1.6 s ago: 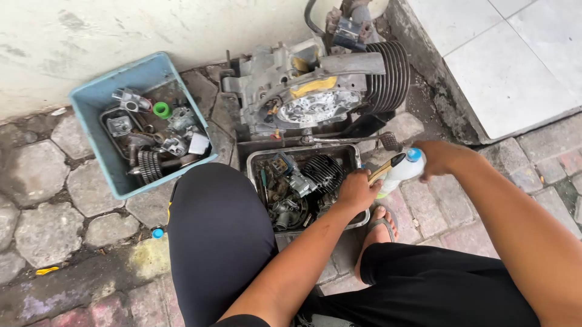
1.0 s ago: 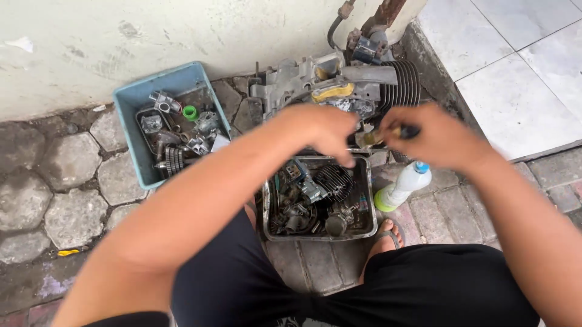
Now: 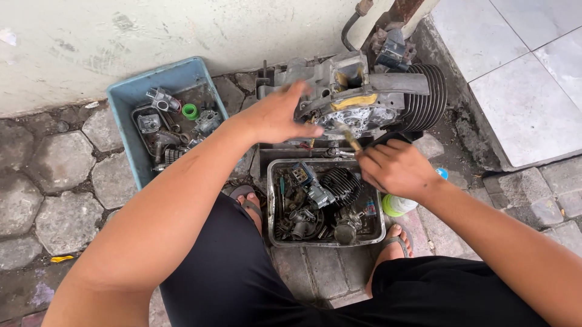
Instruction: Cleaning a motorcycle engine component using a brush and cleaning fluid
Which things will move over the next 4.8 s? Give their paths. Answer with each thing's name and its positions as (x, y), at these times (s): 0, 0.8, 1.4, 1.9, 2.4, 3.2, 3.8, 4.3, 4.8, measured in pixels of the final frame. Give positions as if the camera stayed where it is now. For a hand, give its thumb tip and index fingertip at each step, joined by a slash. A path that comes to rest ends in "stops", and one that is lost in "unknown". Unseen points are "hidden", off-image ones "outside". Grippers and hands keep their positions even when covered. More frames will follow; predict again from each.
small paintbrush with yellow and black handle: (356, 146) (377, 139) (379, 136) (386, 135) (370, 145) (379, 141) (396, 133) (368, 143) (380, 135)
left hand: (326, 133)/(308, 93) (345, 94)/(335, 106) (346, 94)/(335, 108) (346, 93)/(335, 107) (345, 95)/(339, 103) stops
right hand: (362, 168)/(370, 166) (393, 166)/(391, 161) (382, 165)/(387, 160) (388, 161)/(394, 160) (372, 172)/(377, 170) (378, 162)/(382, 160) (394, 156)/(399, 153) (378, 166)/(382, 164) (382, 156)/(394, 158)

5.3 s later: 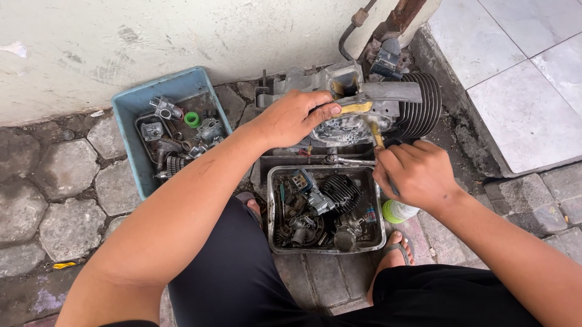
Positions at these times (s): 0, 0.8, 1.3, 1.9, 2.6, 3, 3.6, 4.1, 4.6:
small paintbrush with yellow and black handle: (378, 140) (383, 143) (363, 143) (336, 146) (328, 150) (356, 145) (353, 148) (342, 156) (358, 148)
right hand: (379, 162)/(385, 161) (386, 165)/(392, 164) (370, 170)/(369, 165) (341, 167)/(346, 161) (330, 166)/(332, 164) (355, 167)/(359, 163) (353, 170)/(358, 167) (344, 175)/(346, 170) (356, 169)/(362, 165)

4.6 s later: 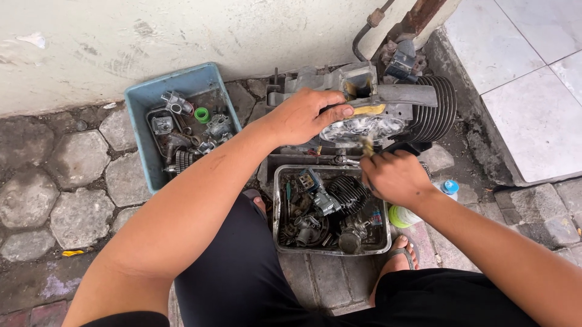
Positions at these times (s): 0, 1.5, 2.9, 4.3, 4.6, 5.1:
small paintbrush with yellow and black handle: (368, 150) (366, 154) (325, 155) (332, 155) (336, 154) (351, 145)
right hand: (365, 171)/(371, 167) (363, 177)/(367, 169) (329, 174)/(328, 166) (339, 176)/(339, 170) (345, 176)/(343, 168) (357, 165)/(356, 159)

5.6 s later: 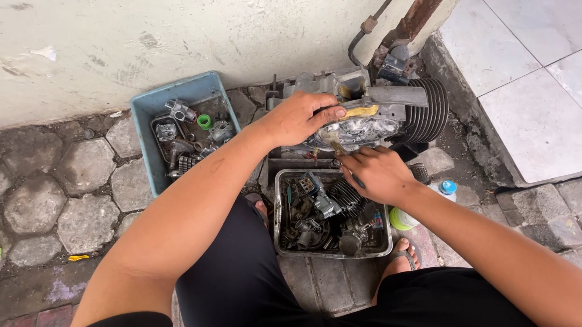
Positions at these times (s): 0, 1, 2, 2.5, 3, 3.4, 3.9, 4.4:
small paintbrush with yellow and black handle: (340, 153) (352, 156) (395, 144) (377, 142) (375, 138) (381, 141) (382, 144) (415, 128)
right hand: (344, 167)/(344, 162) (359, 174)/(361, 169) (398, 165)/(402, 163) (377, 162)/(375, 156) (379, 159)/(383, 155) (381, 161)/(383, 157) (390, 165)/(387, 157) (420, 141)/(419, 143)

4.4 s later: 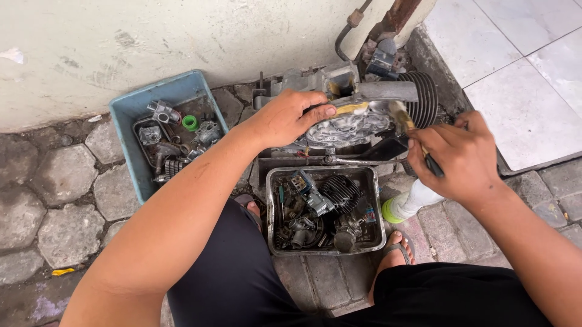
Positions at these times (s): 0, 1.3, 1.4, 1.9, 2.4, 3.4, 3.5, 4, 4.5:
small paintbrush with yellow and black handle: (408, 125) (399, 126) (387, 128) (361, 142) (364, 134) (325, 144) (327, 142) (335, 150) (333, 146)
left hand: (334, 110)/(322, 118) (332, 109)/(325, 116) (332, 111)/(323, 118) (330, 104)/(326, 116) (331, 107)/(322, 118) (330, 106)/(317, 99) stops
right hand: (414, 139)/(412, 141) (401, 140)/(400, 145) (393, 151)/(383, 142) (367, 164)/(365, 160) (368, 163)/(367, 154) (329, 160)/(333, 159) (328, 157)/(334, 159) (347, 173)/(349, 173) (339, 161)/(336, 155)

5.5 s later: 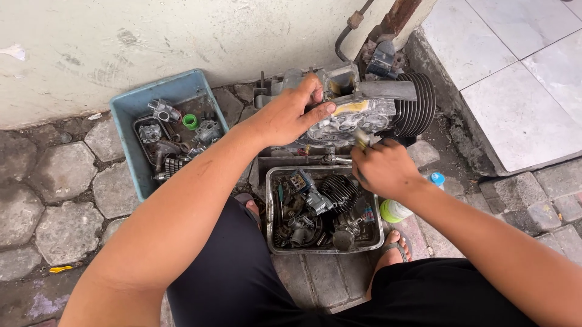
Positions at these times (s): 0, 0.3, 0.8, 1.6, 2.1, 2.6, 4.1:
small paintbrush with yellow and black handle: (361, 144) (352, 150) (363, 146) (370, 148) (360, 152) (349, 149) (358, 146)
right hand: (357, 166)/(363, 160) (357, 171)/(357, 168) (361, 173)/(361, 162) (372, 165)/(372, 157) (361, 171)/(360, 163) (350, 168)/(355, 165) (358, 164)/(361, 157)

